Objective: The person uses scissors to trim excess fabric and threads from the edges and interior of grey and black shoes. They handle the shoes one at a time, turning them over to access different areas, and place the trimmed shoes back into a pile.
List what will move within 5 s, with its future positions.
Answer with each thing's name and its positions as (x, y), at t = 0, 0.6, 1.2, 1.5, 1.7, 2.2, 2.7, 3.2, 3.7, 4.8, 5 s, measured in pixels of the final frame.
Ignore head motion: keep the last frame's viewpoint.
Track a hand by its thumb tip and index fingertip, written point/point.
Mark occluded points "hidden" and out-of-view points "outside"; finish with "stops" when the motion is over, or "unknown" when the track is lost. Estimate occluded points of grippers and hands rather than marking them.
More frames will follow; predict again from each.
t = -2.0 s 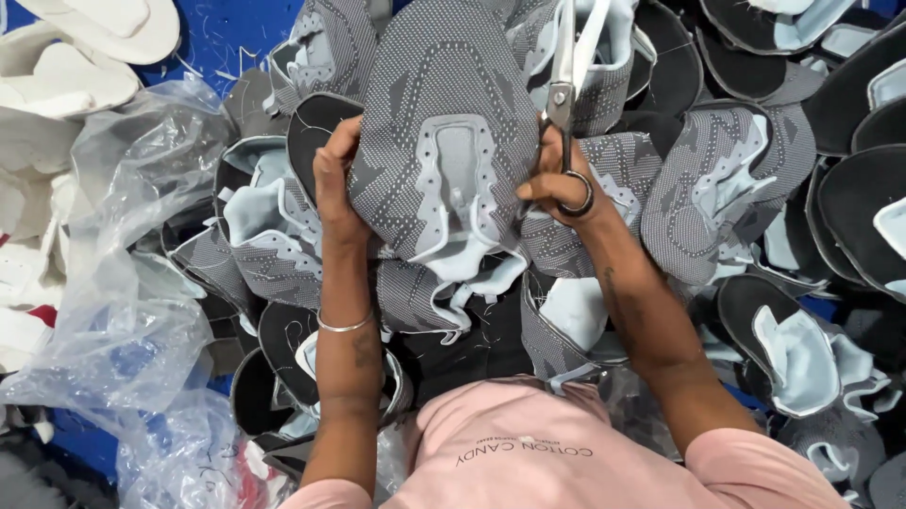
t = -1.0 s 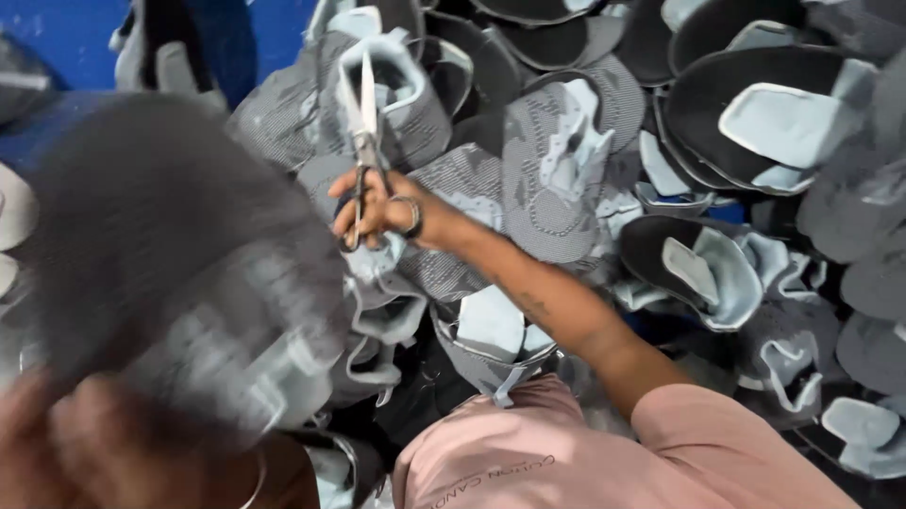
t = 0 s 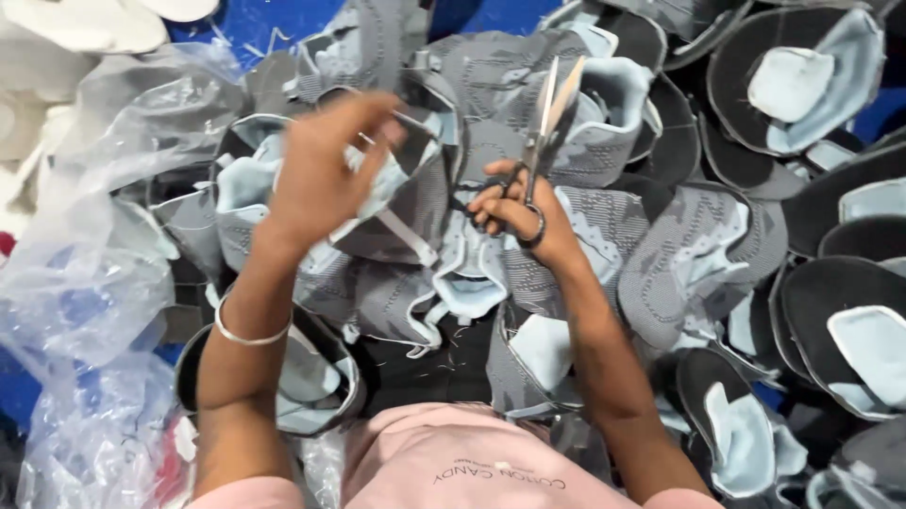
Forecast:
metal scissors: (535, 153) (539, 150) (540, 154) (484, 200) (487, 187) (479, 207) (610, 230) (521, 250) (523, 238) (550, 221) (543, 216)
grey knit shoe upper with black lining: (403, 177) (387, 181) (392, 164) (390, 174) (392, 179) (377, 173) (419, 167) (463, 173) stops
left hand: (396, 135)/(397, 110) (344, 137)/(321, 121) (353, 153)/(360, 139) (347, 150)/(362, 144) (352, 155)/(365, 144) (341, 145)/(353, 139) (430, 220)/(439, 183) (458, 191)/(448, 155) (458, 198)/(429, 124) (445, 170)/(418, 130) (445, 171)/(417, 130)
right hand: (493, 202)/(489, 170) (503, 197)/(496, 171) (497, 211)/(497, 171) (494, 228)/(491, 233) (496, 200)/(497, 224) (480, 253)/(487, 248) (581, 280)/(582, 264) (517, 280)/(512, 292) (552, 260)/(513, 285) (527, 271)/(587, 240) (531, 263)/(578, 238)

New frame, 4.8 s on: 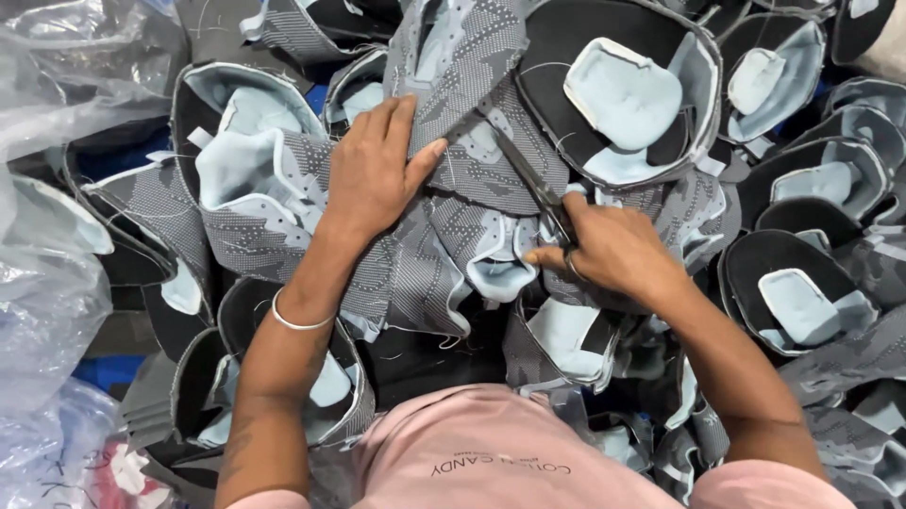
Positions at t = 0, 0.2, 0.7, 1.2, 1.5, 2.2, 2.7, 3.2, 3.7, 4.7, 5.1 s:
metal scissors: (546, 201) (537, 194) (520, 237) (471, 251) (417, 189) (527, 200) (538, 91) (523, 97) (549, 70) (550, 98) (477, 110)
grey knit shoe upper with black lining: (495, 153) (495, 153) (495, 153) (495, 153) (495, 153) (495, 153) (491, 107) (355, 288) outside outside outside
grey knit shoe upper with black lining: (453, 68) (447, 70) (391, 43) (399, 35) (410, 40) (318, 52) stops
left hand: (441, 144)/(406, 95) (440, 146)/(404, 95) (330, 90)/(330, 84) (331, 92)/(329, 82) (334, 98)/(331, 88) (388, 153)/(348, 78) (412, 173)/(419, 124) (335, 90)/(355, 69) (386, 77)/(373, 32) (343, 47)/(349, 46) (369, 65)/(370, 49)
right hand: (527, 254)/(581, 219) (528, 244)/(571, 216) (514, 258)/(511, 275) (516, 269)/(463, 300) (456, 201)/(419, 238) (522, 234)/(511, 242) (509, 90)/(516, 96) (499, 87)/(495, 94) (525, 110)/(513, 68) (495, 127)/(530, 72) (475, 142)/(500, 102)

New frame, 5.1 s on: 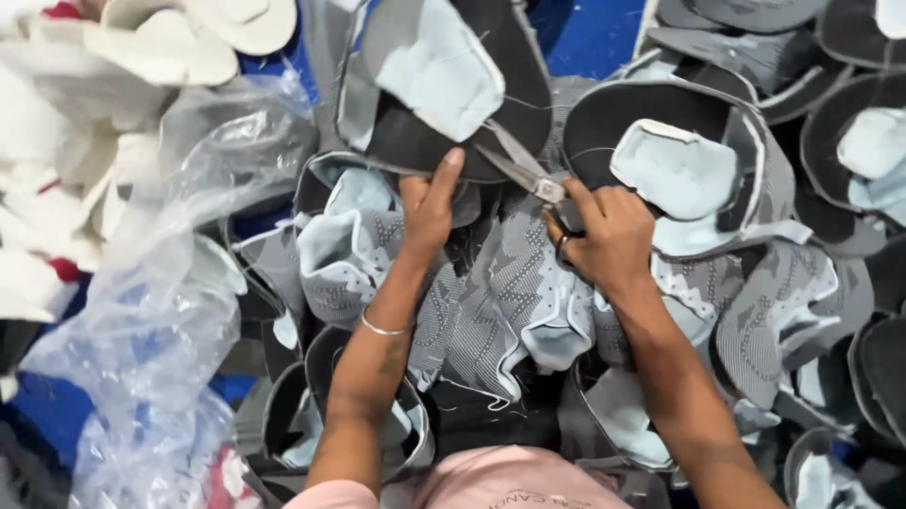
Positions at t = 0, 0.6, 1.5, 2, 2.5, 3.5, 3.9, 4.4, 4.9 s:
metal scissors: (546, 188) (541, 183) (548, 179) (544, 187) (691, 150) (664, 133) (651, 135) (652, 132) (640, 150)
grey knit shoe upper with black lining: (432, 78) (462, 81) (472, 76) (468, 72) (531, 137) (575, 188) (557, 197) (558, 192) (527, 182)
left hand: (456, 156)/(460, 143) (473, 163)/(476, 152) (465, 169)/(470, 157) (463, 165)/(465, 148) (464, 176)/(477, 154) (544, 195)/(546, 152) (534, 187)/(533, 179) (536, 202)/(540, 166) (491, 163)/(490, 159)
right hand: (546, 215)/(566, 182) (549, 212)/(562, 184) (538, 207)/(571, 184) (546, 213)/(569, 194) (642, 179)/(628, 172) (626, 185)/(601, 135) (627, 174)/(594, 141) (628, 172)/(599, 139) (613, 184)/(593, 143)

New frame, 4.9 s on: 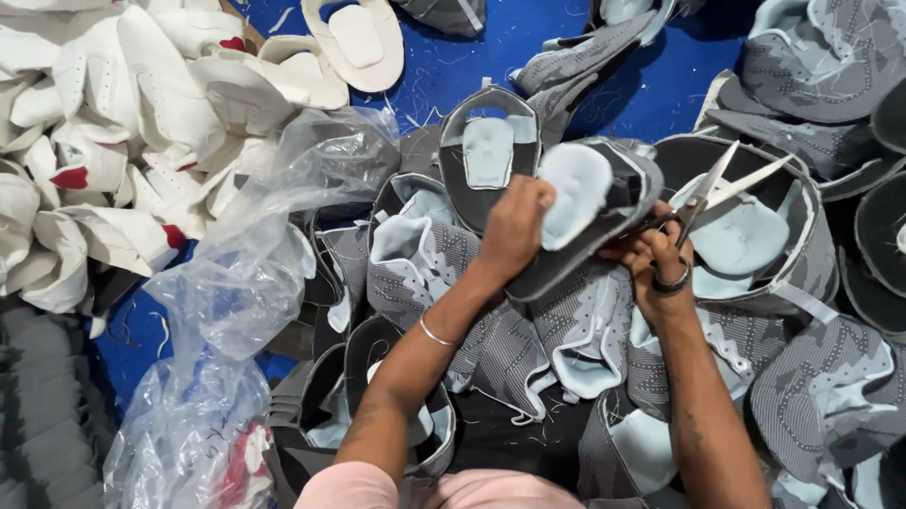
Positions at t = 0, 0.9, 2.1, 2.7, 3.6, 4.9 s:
metal scissors: (689, 213) (621, 245) (607, 214) (633, 214) (593, 234) (658, 212)
grey knit shoe upper with black lining: (583, 212) (527, 187) (552, 218) (553, 219) (509, 228) (521, 249)
left hand: (553, 201)/(553, 197) (508, 176)/(507, 160) (543, 183)/(544, 183) (538, 186)/(550, 167) (489, 176)/(492, 166) (544, 215)/(547, 205)
right hand: (660, 237)/(647, 204) (605, 250)/(618, 225) (588, 246)/(618, 221) (613, 233)/(640, 211) (615, 246)/(612, 218) (600, 244)/(616, 218)

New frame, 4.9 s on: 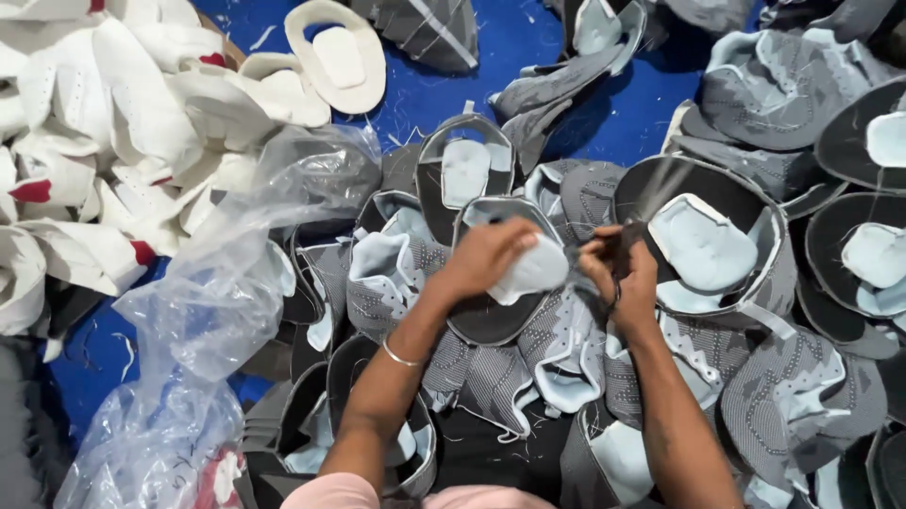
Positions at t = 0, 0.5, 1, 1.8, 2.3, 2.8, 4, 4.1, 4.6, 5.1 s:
metal scissors: (633, 233) (690, 216) (629, 227) (609, 228) (646, 223) (651, 226) (564, 259) (564, 255) (558, 260) (604, 256)
grey knit shoe upper with black lining: (507, 269) (559, 262) (546, 215) (544, 196) (573, 223) (581, 213) (504, 177) (515, 179) (529, 183) (534, 187)
left hand: (527, 236)/(530, 227) (552, 269)/(538, 204) (500, 205)/(482, 173) (539, 237)/(547, 222) (554, 266)/(557, 240) (548, 253)/(557, 233) (483, 222)/(491, 209) (492, 225)/(500, 212) (496, 228)/(504, 213) (498, 232)/(507, 217)
right hand: (580, 263)/(595, 239) (627, 258)/(644, 236) (582, 252)/(590, 230) (555, 263)/(560, 248) (589, 265)/(603, 246) (594, 260)/(608, 242) (556, 286)/(581, 259) (552, 287)/(580, 258) (559, 287)/(576, 272) (568, 274)/(593, 268)

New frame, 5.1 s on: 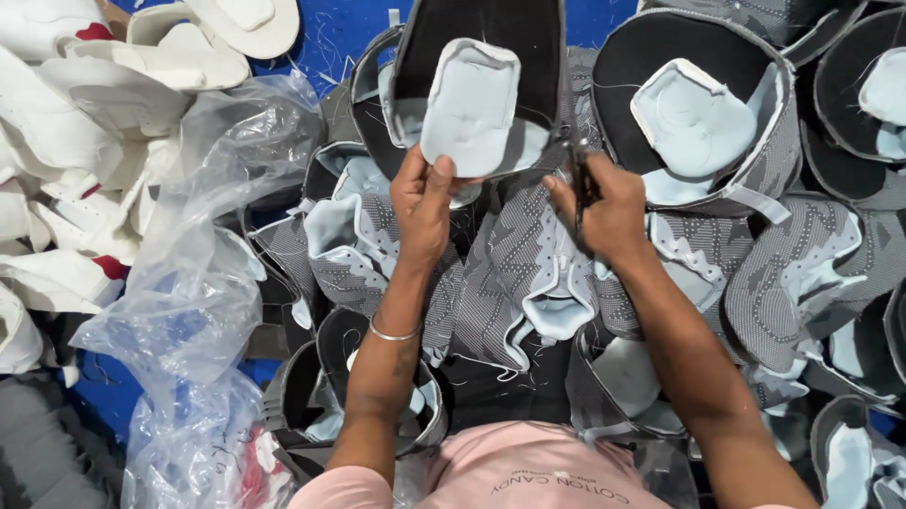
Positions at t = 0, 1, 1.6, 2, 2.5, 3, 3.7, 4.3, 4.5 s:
metal scissors: (578, 158) (525, 175) (533, 173) (535, 159) (620, 120) (605, 122) (605, 117) (528, 168) (572, 154)
grey knit shoe upper with black lining: (477, 92) (471, 97) (461, 85) (464, 74) (536, 138) (522, 136) (510, 129) (429, 97) (451, 102)
left hand: (445, 160)/(454, 136) (416, 153)/(435, 149) (452, 159)/(430, 132) (443, 146)/(431, 130) (522, 196)/(519, 151) (488, 143)/(497, 162) (485, 154)/(500, 158) (418, 144)/(435, 124) (436, 143)/(454, 132)
right hand: (539, 189)/(567, 174) (528, 202)/(543, 178) (539, 195)/(561, 161) (540, 188)/(559, 164) (553, 185)/(563, 150) (544, 187)/(552, 155) (543, 172)/(557, 143) (540, 189)/(549, 169) (549, 171)/(572, 152)

